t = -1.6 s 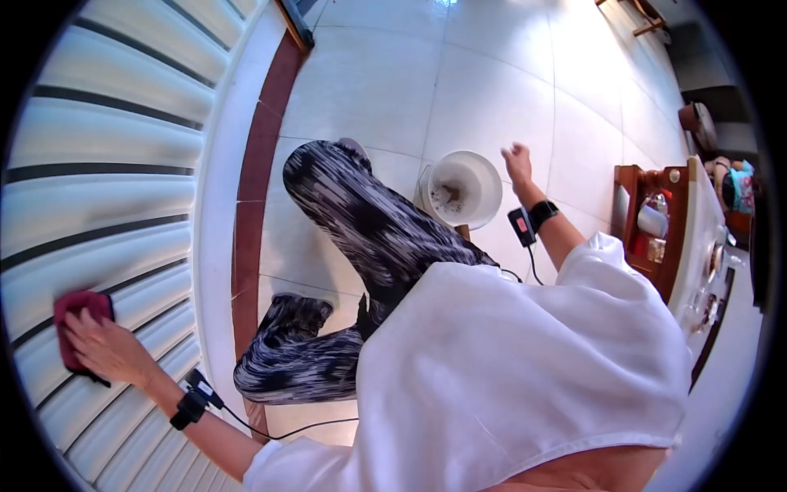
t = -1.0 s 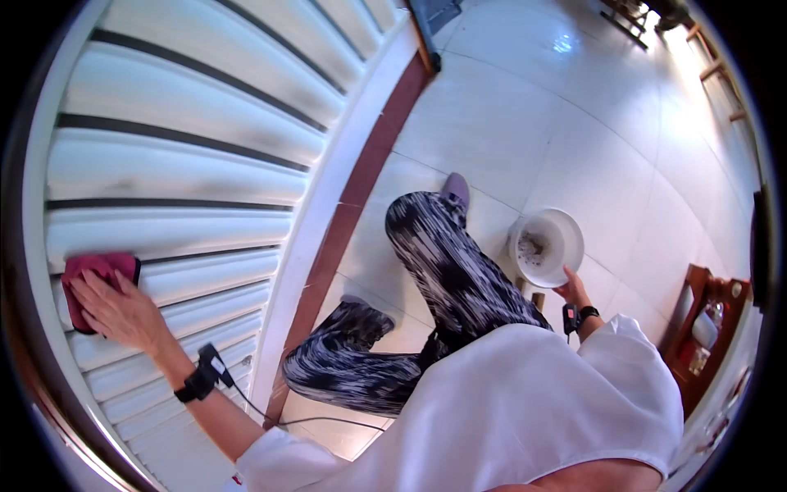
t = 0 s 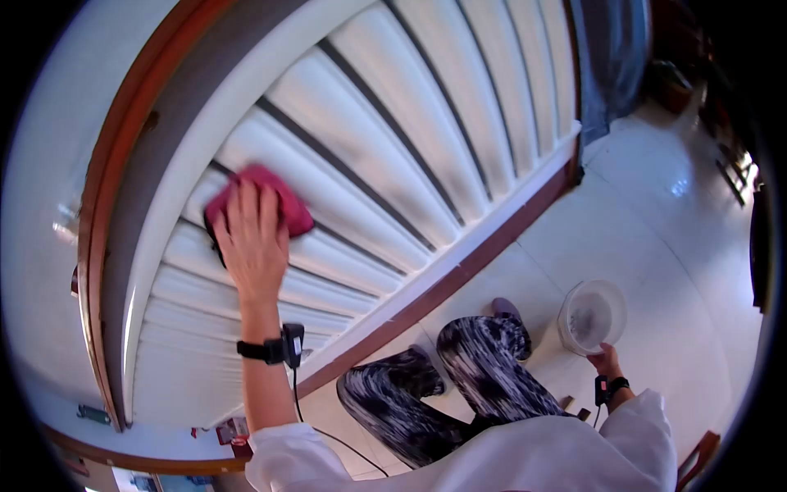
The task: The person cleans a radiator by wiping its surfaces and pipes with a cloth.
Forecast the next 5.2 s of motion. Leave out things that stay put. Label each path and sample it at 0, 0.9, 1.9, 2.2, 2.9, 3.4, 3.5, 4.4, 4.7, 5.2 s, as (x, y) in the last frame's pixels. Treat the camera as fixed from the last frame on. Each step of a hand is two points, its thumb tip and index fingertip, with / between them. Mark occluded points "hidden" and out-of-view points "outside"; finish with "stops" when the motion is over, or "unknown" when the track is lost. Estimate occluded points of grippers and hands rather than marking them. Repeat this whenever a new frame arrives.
red cleaning cloth with black trim: (258, 207) (411, 293) (430, 207) (382, 174) (253, 167) (316, 230) (251, 228) (166, 246) (193, 196) (140, 291)
white plastic bucket: (592, 317) (562, 295) hidden hidden hidden hidden hidden hidden hidden hidden
left hand: (278, 220)/(263, 185) (408, 275)/(407, 272) (311, 395)/(308, 384) (298, 365)/(295, 350) (291, 402)/(287, 388) (285, 359)/(281, 346) (288, 352)/(286, 340) (294, 354)/(303, 346) (300, 353)/(309, 344) (314, 350)/(321, 341)
right hand: (602, 342)/(595, 340) (578, 296)/(565, 288) (415, 223)/(416, 197) (372, 184)/(365, 152) (262, 199)/(233, 169) (330, 248)/(288, 232) (269, 242)/(225, 229) (188, 254)/(144, 254) (211, 202)/(159, 191) (148, 302)/(124, 294)

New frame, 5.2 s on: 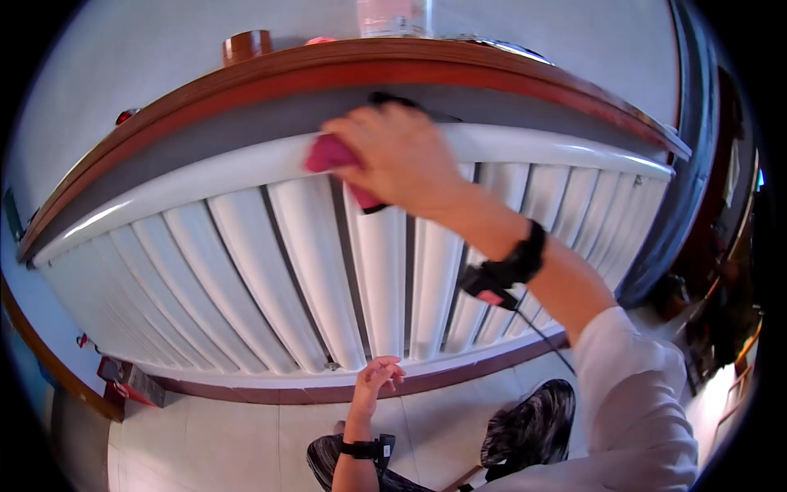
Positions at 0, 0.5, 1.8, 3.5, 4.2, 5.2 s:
red cleaning cloth with black trim: (363, 154) (345, 148) (242, 171) (425, 291) (440, 293) (434, 370)
left hand: (390, 366)/(397, 361) (403, 362)/(409, 360) (422, 382)/(425, 374) (413, 394)/(407, 392) (396, 394)/(389, 394) (393, 397)/(386, 393)
right hand: (344, 173)/(334, 131) (328, 174)/(331, 130) (232, 204)/(214, 174) (417, 309)/(397, 289) (437, 306)/(415, 292) (437, 381)/(419, 373)

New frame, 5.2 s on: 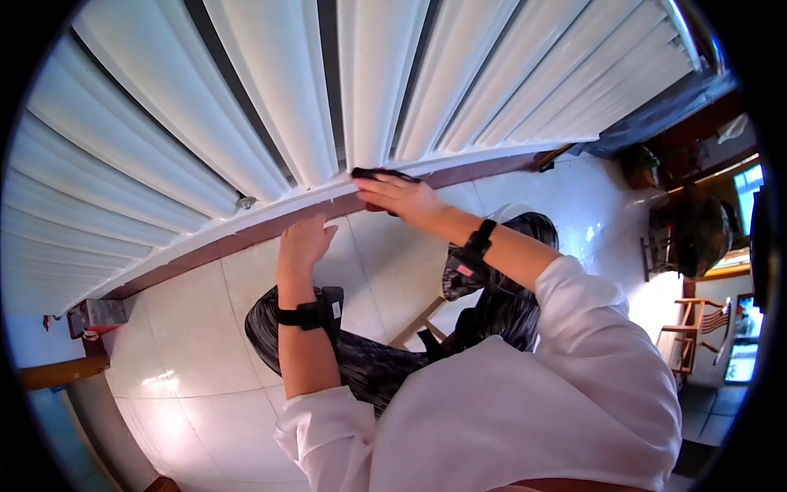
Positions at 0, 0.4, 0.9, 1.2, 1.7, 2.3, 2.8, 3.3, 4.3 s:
red cleaning cloth with black trim: (384, 188) (389, 189) (434, 233) (433, 225) (409, 181) (400, 207) (390, 163) (394, 167) (393, 160)
left hand: (333, 231)/(323, 226) (339, 225)/(330, 217) (355, 232)/(347, 226) (419, 228)/(414, 211) (394, 167)/(384, 171) (401, 199)/(386, 191) (378, 172)/(394, 154) (385, 174)/(394, 162) (384, 167)/(393, 157)
right hand: (389, 204)/(363, 194) (396, 192)/(382, 175) (427, 227)/(423, 209) (428, 212)/(412, 204) (430, 181)/(424, 169) (430, 199)/(414, 196) (435, 191)/(421, 192) (429, 197)/(420, 195) (427, 205)/(416, 202)

